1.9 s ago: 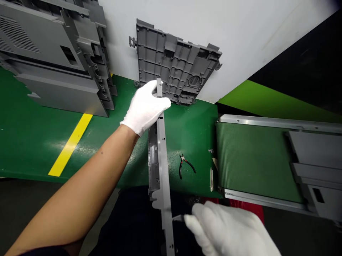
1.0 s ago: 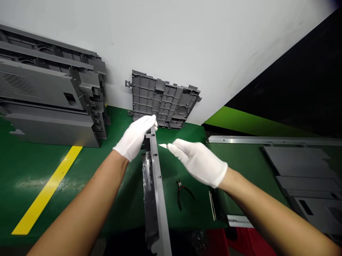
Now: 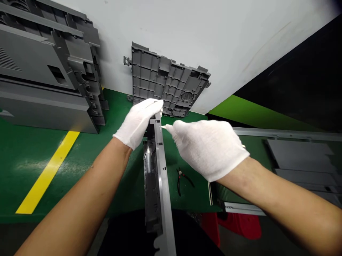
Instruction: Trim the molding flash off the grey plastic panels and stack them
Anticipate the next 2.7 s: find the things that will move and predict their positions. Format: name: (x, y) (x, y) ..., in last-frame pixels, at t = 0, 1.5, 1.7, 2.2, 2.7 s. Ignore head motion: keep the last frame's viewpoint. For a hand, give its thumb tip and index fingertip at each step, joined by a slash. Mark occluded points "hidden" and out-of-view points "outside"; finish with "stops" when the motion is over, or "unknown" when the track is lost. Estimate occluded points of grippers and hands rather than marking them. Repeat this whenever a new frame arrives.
right hand: (171, 132)/(183, 138) (171, 136)/(182, 143) (172, 136)/(185, 144) (170, 141)/(183, 149) unknown

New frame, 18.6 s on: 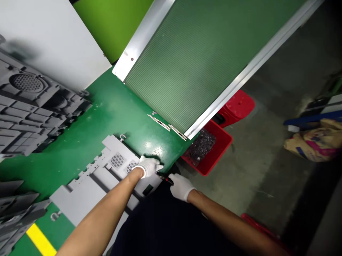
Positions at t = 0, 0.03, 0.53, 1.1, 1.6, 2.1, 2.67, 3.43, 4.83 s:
grey plastic panel with round vents: (102, 187) (102, 187) (106, 189) (106, 188) (105, 189) (104, 190) (103, 190) (108, 187) (109, 183)
black and red flush cutters: (167, 179) (167, 180) (165, 178) (165, 175) (164, 177) (164, 175) (163, 174) (144, 159) (127, 143)
right hand: (174, 186)/(171, 183) (174, 186)/(171, 183) (171, 185)/(168, 182) (171, 181)/(170, 181) (168, 183)/(168, 181) (169, 180)/(169, 179) (168, 179)/(168, 179) (139, 162)/(148, 165) (121, 144)/(134, 151)

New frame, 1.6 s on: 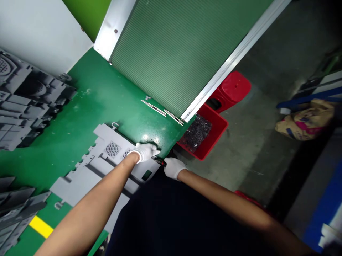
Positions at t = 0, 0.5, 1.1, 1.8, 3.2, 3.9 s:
grey plastic panel with round vents: (100, 178) (100, 178) (99, 178) (104, 176) stops
black and red flush cutters: (161, 162) (161, 160) (160, 160) (139, 146) (121, 132) (119, 130)
right hand: (166, 168)/(165, 166) (166, 165)/(167, 164) (165, 164)/(165, 164) (135, 149)/(145, 152) (113, 133)/(128, 139) (111, 132)/(127, 137)

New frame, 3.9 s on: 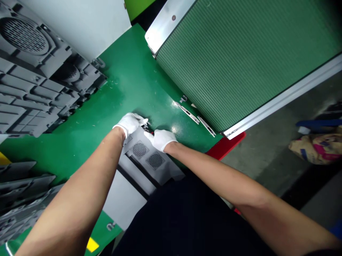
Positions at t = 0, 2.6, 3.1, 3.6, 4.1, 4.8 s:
grey plastic panel with round vents: (135, 176) hidden (158, 173) (158, 174) (159, 174) (156, 175)
black and red flush cutters: (150, 131) (196, 159) stops
right hand: (144, 133)/(155, 138) (196, 162)/(197, 165) (197, 162)/(196, 166) (197, 162)/(197, 164) (196, 161)/(197, 164) (194, 162)/(196, 163)

